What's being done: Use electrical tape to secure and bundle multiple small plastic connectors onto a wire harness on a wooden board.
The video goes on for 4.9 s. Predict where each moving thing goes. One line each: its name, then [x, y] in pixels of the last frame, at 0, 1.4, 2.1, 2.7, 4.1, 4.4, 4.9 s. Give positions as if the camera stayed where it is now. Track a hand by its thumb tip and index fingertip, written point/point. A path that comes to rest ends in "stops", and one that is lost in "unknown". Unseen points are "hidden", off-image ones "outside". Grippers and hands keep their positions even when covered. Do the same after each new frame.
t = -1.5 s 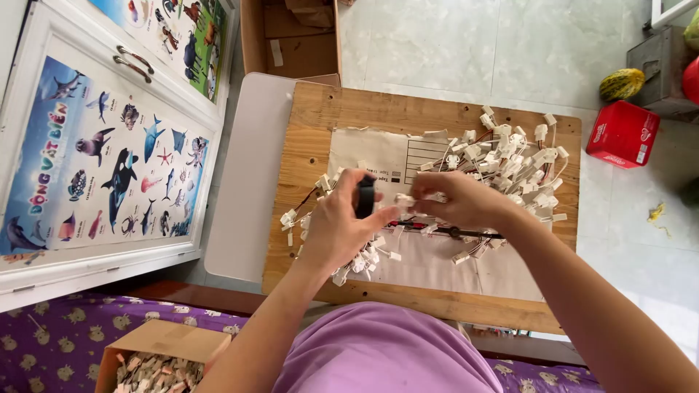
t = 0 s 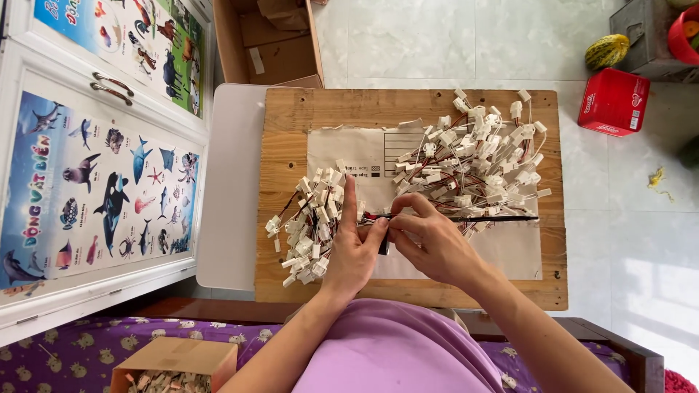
black electrical tape roll: [383, 240] [386, 238] [372, 272] [347, 210] [335, 201] [343, 205] [326, 212]
short wire harness with white connectors: [389, 218] [384, 230] [382, 241] [380, 238] hidden hidden hidden
left hand: [383, 221]/[344, 176] [382, 256]/[352, 195] [379, 244]/[377, 265] [376, 217]/[360, 198] [363, 209]/[348, 190] [373, 217]/[359, 197] [338, 216]/[337, 196]
right hand: [392, 237]/[387, 229] [408, 235]/[402, 245] [396, 251]/[390, 237] [382, 246]/[377, 246] [395, 217]/[384, 211] [397, 217]/[391, 228] [398, 229]/[400, 226]

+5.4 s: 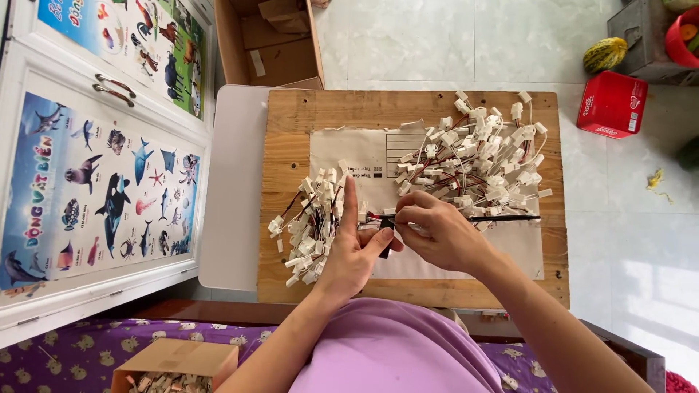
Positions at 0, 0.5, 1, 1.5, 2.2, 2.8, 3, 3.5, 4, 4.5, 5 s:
black electrical tape roll: [386, 239] [386, 239] [405, 210] [392, 233] [381, 235] [376, 274] [369, 270] [363, 203] [350, 201] [321, 193] [348, 196]
short wire harness with white connectors: [393, 222] [392, 220] [399, 232] [391, 249] [398, 232] [397, 251] [396, 240] [397, 239] [384, 247] hidden hidden
left hand: [388, 232]/[344, 181] [387, 215]/[356, 180] [394, 216]/[352, 124] [347, 181]/[349, 153] [391, 247]/[386, 200] [384, 247]/[392, 251] [380, 242]/[389, 253] [380, 218]/[375, 191] [380, 209]/[360, 187] [350, 196]/[325, 178] [374, 204]/[354, 182]
right hand: [400, 232]/[399, 227] [399, 234]/[392, 227] [408, 242]/[405, 248] [402, 265]/[398, 270] [399, 240]/[402, 220] [398, 254]/[394, 238] [408, 249]/[400, 241] [401, 245]/[391, 244] [385, 237]/[370, 230] [419, 183]/[406, 174] [397, 215]/[389, 209]

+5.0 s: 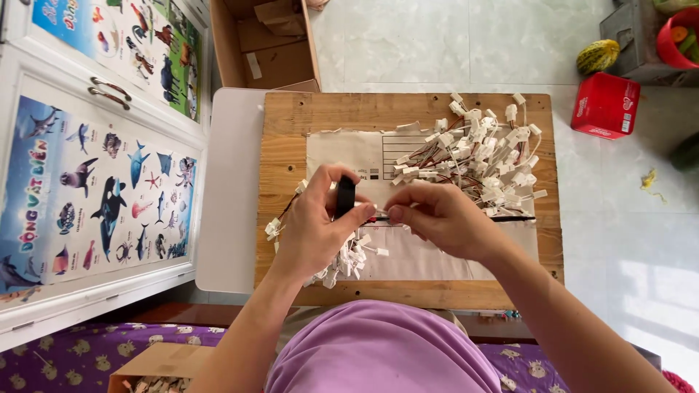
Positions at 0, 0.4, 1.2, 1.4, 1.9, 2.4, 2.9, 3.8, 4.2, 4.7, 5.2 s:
black electrical tape roll: [345, 198] [321, 214] [382, 241] [382, 239] [382, 251] [411, 235] [405, 213] [379, 256] [359, 282] [346, 212] [309, 210]
short wire harness with white connectors: [393, 215] [382, 221] [388, 225] [390, 220] [395, 226] [407, 220] [400, 240] [389, 237] [383, 247] [378, 244] hidden
left hand: [371, 205]/[351, 184] [346, 217]/[333, 199] [385, 230]/[346, 181] [386, 222]/[348, 176] [388, 227]/[360, 177] [403, 251]/[358, 137] [414, 227]/[380, 135] [376, 241]/[375, 258] [365, 250]/[372, 251] [365, 222]/[355, 201] [332, 216]/[305, 196]
right hand: [394, 217]/[386, 210] [389, 228]/[391, 225] [393, 231]/[393, 229] [392, 234]/[389, 231] [402, 248]/[393, 240] [415, 237]/[407, 237] [403, 253]/[399, 259] [390, 242]/[388, 232] [378, 253]/[375, 241] [375, 253]/[363, 252] [419, 178]/[411, 171]

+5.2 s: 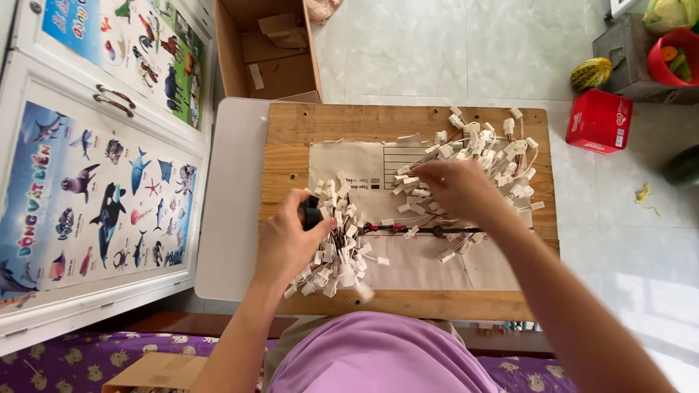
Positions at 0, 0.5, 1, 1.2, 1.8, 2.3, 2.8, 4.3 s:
black electrical tape roll: [310, 213] [362, 190] [334, 215] [329, 214] [384, 242] [385, 244] [394, 227] [363, 260]
short wire harness with white connectors: hidden [441, 172] [375, 227] [381, 227] [389, 226] [390, 226] [394, 254] [387, 245]
left hand: [333, 218]/[306, 199] [393, 196]/[369, 179] [358, 222]/[339, 207] [354, 218]/[332, 200] [386, 238]/[340, 191] [386, 228]/[360, 190] [392, 213]/[358, 155] [379, 253]/[375, 254]
right hand: [419, 182]/[410, 175] [435, 176]/[430, 172] [378, 232]/[375, 225] [393, 236]/[395, 231] [396, 238]/[393, 233] [397, 243]/[394, 239] [406, 269]/[403, 266] [393, 250]/[391, 239]

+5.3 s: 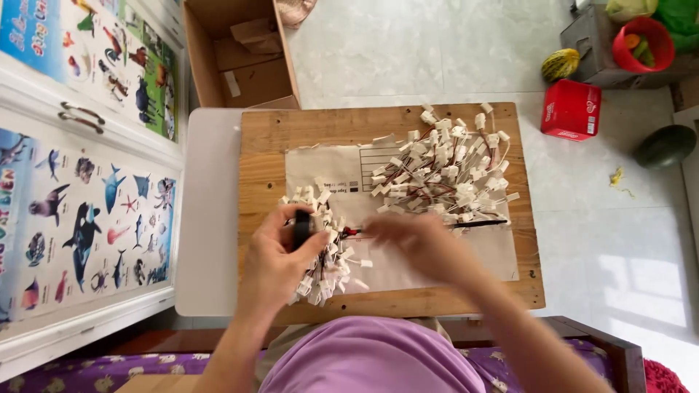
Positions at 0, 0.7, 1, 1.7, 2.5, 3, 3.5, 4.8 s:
black electrical tape roll: [301, 228] [353, 209] [317, 225] [360, 262] [366, 250] [364, 243] [382, 235] [351, 267]
short wire harness with white connectors: hidden [397, 224] [358, 233] [364, 235] [371, 230] [370, 238] [385, 240] [368, 248]
left hand: [327, 234]/[313, 217] [372, 220]/[365, 197] [336, 227]/[330, 215] [360, 254]/[312, 204] [366, 231]/[326, 192] [341, 219]/[319, 191] [377, 248]/[342, 159] [367, 259]/[365, 250]
right hand: [384, 240]/[364, 230] [398, 232]/[388, 224] [357, 240]/[358, 234] [374, 243]/[372, 240] [376, 248]/[370, 244] [380, 256]/[377, 252] [385, 258]/[380, 264] [377, 251]/[370, 239]

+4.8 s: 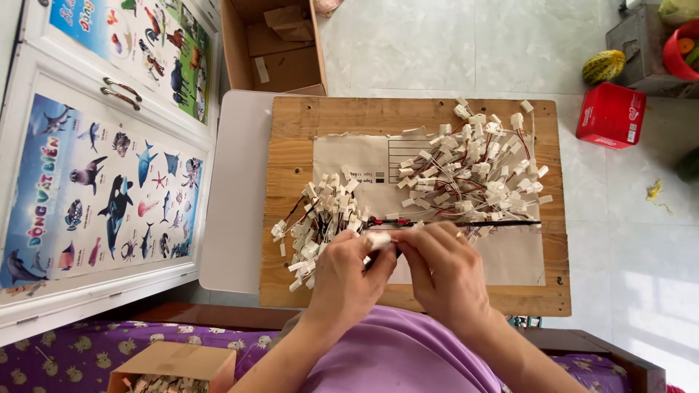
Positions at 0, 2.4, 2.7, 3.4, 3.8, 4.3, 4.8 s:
black electrical tape roll: [374, 258] [301, 167] [302, 173] [291, 194] [312, 211] [321, 229] [357, 250]
short wire harness with white connectors: [532, 123] [532, 123] [532, 123] [558, 131] [521, 173] [385, 231] [365, 229]
bunch of black-taped wire harnesses: [318, 225] [325, 185] [327, 188] [317, 194] stops
left hand: [390, 251]/[388, 242] [351, 186]/[307, 157] [348, 190]/[308, 164] [335, 216]/[293, 185] [322, 222]/[314, 197] [325, 245]/[301, 189] [356, 257]/[325, 202]

